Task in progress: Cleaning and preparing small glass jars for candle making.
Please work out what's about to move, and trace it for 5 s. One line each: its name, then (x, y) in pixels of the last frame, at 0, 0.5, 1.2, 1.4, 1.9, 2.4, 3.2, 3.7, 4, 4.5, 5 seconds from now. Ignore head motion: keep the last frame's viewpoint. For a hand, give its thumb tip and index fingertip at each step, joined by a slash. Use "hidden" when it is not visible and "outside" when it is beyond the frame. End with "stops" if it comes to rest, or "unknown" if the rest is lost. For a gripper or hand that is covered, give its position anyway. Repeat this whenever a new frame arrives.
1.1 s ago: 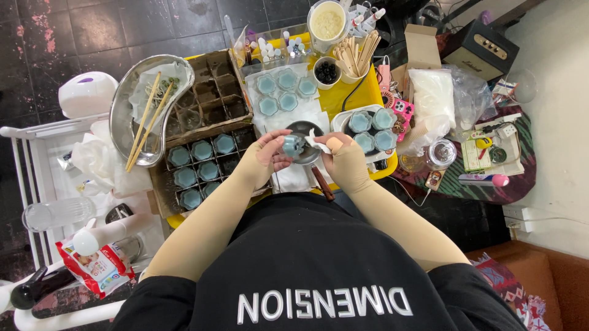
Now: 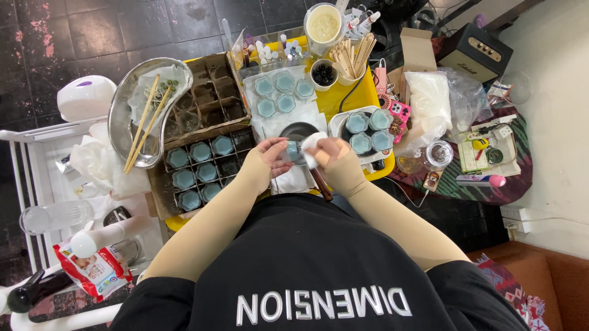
small glass jar with blue wax: (294, 151) (296, 153) (296, 153) (295, 148) (297, 148) (300, 151) (296, 158) (293, 154) (298, 147) (290, 136) (288, 142)
white paper tissue: (312, 147) (314, 142) (307, 152) (315, 148) (317, 139) (315, 135) (306, 148) (322, 131) (308, 144) (309, 143) (320, 131)
left hand: (283, 143)/(286, 141) (284, 145)/(288, 142) (289, 154)/(289, 142) (292, 158)/(290, 142) (296, 162)/(293, 144) (292, 155)/(293, 140) (292, 149)/(298, 146) (283, 140)/(301, 139) (290, 144)/(295, 134) (280, 133)/(281, 125) (276, 131)/(289, 128)
right hand: (318, 164)/(306, 150) (322, 153)/(314, 138) (322, 164)/(304, 144) (327, 159)/(313, 141) (326, 149)/(317, 129) (334, 143)/(318, 130) (315, 153)/(315, 131) (332, 142)/(334, 121) (316, 153)/(319, 128) (318, 147)/(320, 124) (327, 136)/(326, 118)

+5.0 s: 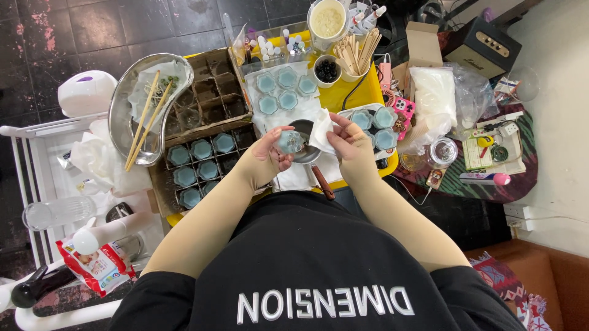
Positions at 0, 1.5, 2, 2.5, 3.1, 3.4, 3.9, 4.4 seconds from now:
small glass jar with blue wax: (290, 142) (291, 142) (292, 149) (291, 156) (293, 163) (292, 160) (298, 159) (299, 151)
white paper tissue: (322, 131) (310, 145) (311, 147) (301, 161) (305, 170) (317, 168) (311, 159) (320, 153)
left hand: (278, 131)/(291, 128) (274, 138)/(283, 128) (275, 142)/(287, 135) (279, 146)/(294, 140) (284, 149)/(300, 149) (281, 146)/(297, 145) (288, 150)/(298, 144) (288, 144)/(295, 136)
right hand: (329, 136)/(329, 117) (314, 144)/(312, 140) (317, 157)/(312, 151) (305, 171)/(302, 162) (312, 180)/(304, 181) (327, 173)/(322, 168) (314, 169)/(315, 161) (320, 159)/(326, 156)

